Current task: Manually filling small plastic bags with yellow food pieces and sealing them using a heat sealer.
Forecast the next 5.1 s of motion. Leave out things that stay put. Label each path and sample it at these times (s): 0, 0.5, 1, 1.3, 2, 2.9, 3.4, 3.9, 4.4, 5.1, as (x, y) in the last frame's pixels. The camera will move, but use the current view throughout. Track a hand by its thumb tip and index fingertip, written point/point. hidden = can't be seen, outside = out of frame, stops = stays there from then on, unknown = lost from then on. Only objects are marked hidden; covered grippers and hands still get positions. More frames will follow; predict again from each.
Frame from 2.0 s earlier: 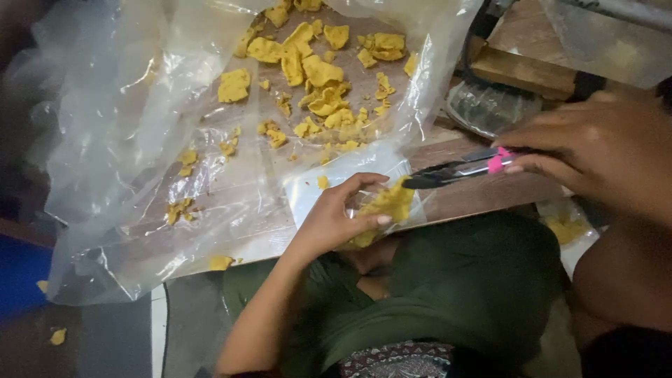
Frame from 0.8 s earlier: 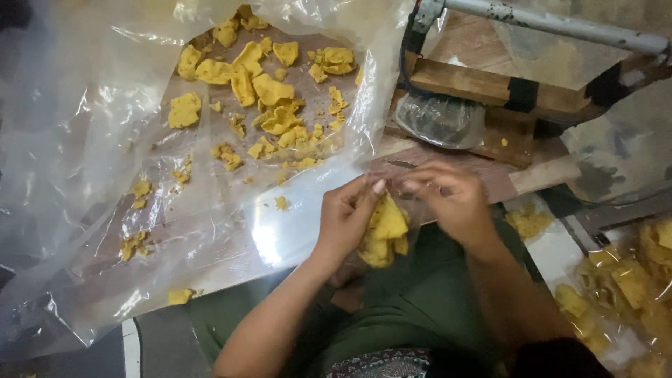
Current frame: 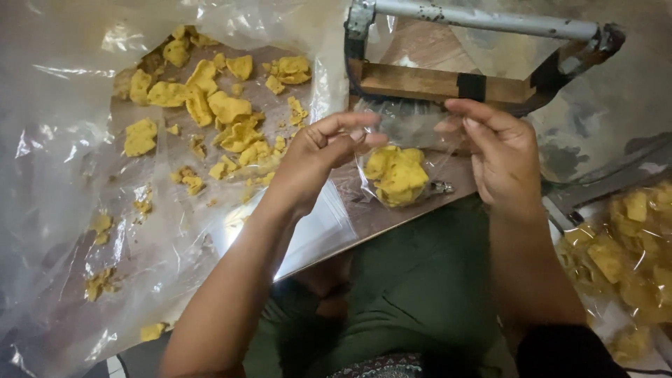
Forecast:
small clear plastic bag: (401, 163) (427, 104) (430, 87) (430, 88) (375, 186) (511, 368) (562, 243) outside hidden hidden
left hand: (361, 136)/(376, 116) (396, 60)/(388, 60) (398, 22)/(403, 26) (398, 23)/(403, 25) (345, 168)/(347, 177) (504, 314)/(502, 313) (446, 251)/(439, 201) (406, 269)/(411, 243) (303, 255)/(296, 235) (266, 259)/(272, 240)
right hand: (466, 117)/(458, 99) (503, 71)/(498, 68) (512, 35)/(504, 40) (511, 34)/(505, 39) (484, 152)/(485, 151) (483, 306)/(487, 272) (587, 264)/(603, 224) (616, 206)/(626, 189) (320, 246)/(316, 231) (321, 213)/(322, 210)

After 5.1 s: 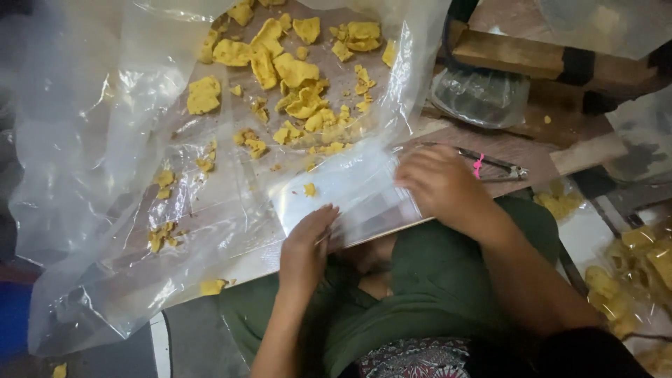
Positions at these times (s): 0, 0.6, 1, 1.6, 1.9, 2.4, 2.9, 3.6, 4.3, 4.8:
metal tongs with pink band: (481, 167) (481, 167) (481, 167) (442, 130) (359, 103) (342, 154) (348, 161) (324, 169) (305, 168) (311, 167)
small clear plastic bag: (365, 205) (380, 240) (401, 235) (274, 184) (293, 171) (264, 174) (278, 183) (269, 175) (271, 174) (266, 166)
yellow food piece: hidden hidden hidden hidden hidden (289, 169) (302, 182) (266, 172) (263, 172) (257, 163)
left hand: (328, 227)/(336, 208) (387, 238)/(374, 242) (382, 248)/(403, 228) (251, 181)/(244, 169) (268, 162)/(263, 148) (243, 171)/(235, 151) (254, 175)/(252, 155) (256, 179)/(244, 160) (252, 185)/(244, 162) (278, 177)/(269, 154)
right hand: (397, 184)/(395, 181) (382, 266)/(401, 246) (434, 220)/(428, 189) (454, 157)/(450, 114) (356, 103)/(368, 92) (365, 149)/(352, 144) (371, 162)/(360, 162) (342, 171)/(334, 159) (323, 177)/(317, 152) (334, 175)/(322, 149)

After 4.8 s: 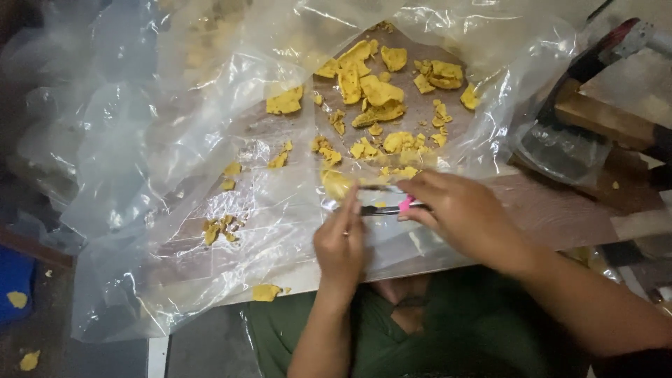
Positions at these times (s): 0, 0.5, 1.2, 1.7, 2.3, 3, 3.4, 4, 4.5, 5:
metal tongs with pink band: (385, 201) (410, 91) (478, 162) (459, 192) (447, 166) (400, 125) (429, 121) (421, 100) (368, 136) (364, 111)
small clear plastic bag: (346, 192) (329, 201) (367, 172) (375, 179) (375, 175) (341, 199) (355, 203) (322, 218) (324, 258) (336, 256)
yellow food piece: (338, 187) (328, 199) hidden hidden hidden hidden hidden hidden hidden hidden
left hand: (355, 205)/(353, 181) (300, 207)/(296, 180) (337, 160)/(336, 135) (425, 176)/(437, 152) (367, 202)/(360, 149) (335, 202)/(330, 178) (351, 211)/(356, 186) (308, 219)/(305, 184) (302, 240)/(302, 197) (309, 243)/(311, 202)
right hand: (413, 214)/(403, 186) (428, 103)/(426, 96) (509, 178)/(496, 153) (486, 204)/(482, 187) (469, 179)/(469, 156) (424, 127)/(428, 127) (471, 124)/(460, 115) (446, 120)/(441, 105) (393, 142)/(394, 136) (374, 121)/(384, 115)

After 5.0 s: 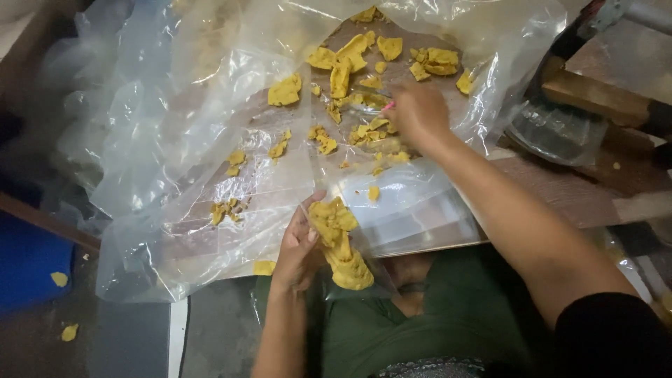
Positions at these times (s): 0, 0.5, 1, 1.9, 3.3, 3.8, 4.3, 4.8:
metal tongs with pink band: (375, 105) (379, 99) (511, 185) hidden (603, 210) stops
small clear plastic bag: (342, 246) (352, 231) (366, 224) (496, 234) (629, 155) (646, 126) (656, 127) (648, 156)
left hand: (315, 233)/(321, 195) (345, 229)/(337, 185) (365, 233)/(347, 181) (501, 201)/(495, 188) (610, 126)/(621, 114) (646, 46)/(640, 48) (664, 42)/(658, 42) (663, 81)/(633, 84)
right hand: (385, 114)/(395, 108) (410, 110)/(404, 104) (547, 199)/(525, 170) (551, 195)/(542, 192) outside outside outside outside

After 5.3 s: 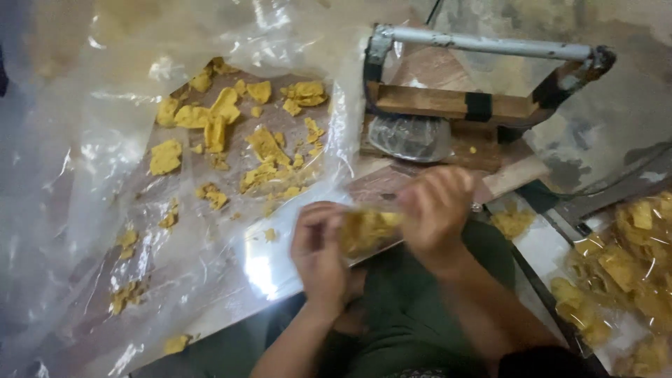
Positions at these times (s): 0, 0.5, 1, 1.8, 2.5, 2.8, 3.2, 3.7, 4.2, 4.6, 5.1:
small clear plastic bag: (368, 230) (358, 263) (366, 233) (436, 246) (479, 252) outside outside hidden hidden hidden hidden
left hand: (340, 219)/(342, 218) (336, 263)/(336, 259) (295, 254)/(278, 203) (427, 250)/(403, 222) (489, 257)/(466, 230) (481, 255)/(455, 207) (427, 270)/(426, 239) (316, 276)/(312, 249) (315, 265)/(315, 257) (308, 264)/(308, 253) (266, 278)/(281, 300)
right hand: (407, 187)/(407, 195) (372, 240)/(380, 243) (369, 263)/(379, 214) (467, 276)/(471, 218) (495, 275)/(500, 248) outside outside (342, 261)/(329, 245) (335, 242)/(331, 244) (340, 246)/(340, 245) (366, 230)/(364, 224)

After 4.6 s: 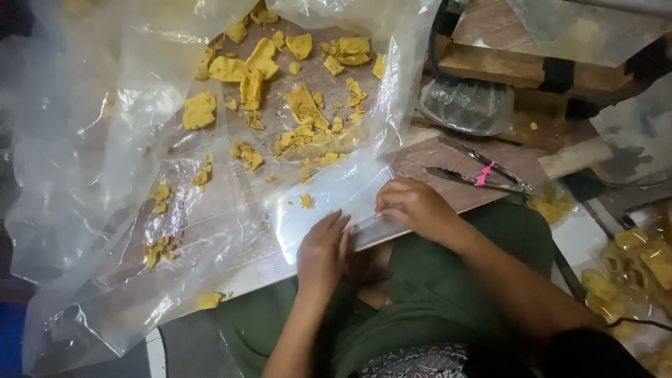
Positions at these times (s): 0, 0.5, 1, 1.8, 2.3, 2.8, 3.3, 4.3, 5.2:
metal tongs with pink band: (480, 172) (480, 172) (480, 172) (453, 171) (402, 108) (356, 52) (347, 143) (338, 105) (315, 112)
small clear plastic bag: (365, 218) (368, 230) (377, 242) (194, 267) (224, 190) (232, 188) (236, 192) (232, 192) (229, 194)
clump of yellow food pieces: (350, 50) (350, 50) (350, 50) (350, 50) (350, 50) (341, 46) (291, 153) (251, 192) (250, 193)
left hand: (346, 230)/(347, 218) (305, 241)/(319, 265) (369, 255)/(361, 244) (188, 296)/(176, 287) (216, 206)/(202, 187) (229, 206)/(221, 188) (223, 198)/(217, 178) (216, 210)/(207, 186) (218, 208)/(210, 185)
right hand: (382, 214)/(383, 213) (416, 199)/(414, 193) (390, 249)/(399, 241) (462, 192)/(465, 158) (367, 59)/(372, 58) (370, 53)/(374, 52) (353, 153)/(339, 135) (350, 108)/(364, 105) (326, 120)/(331, 113)

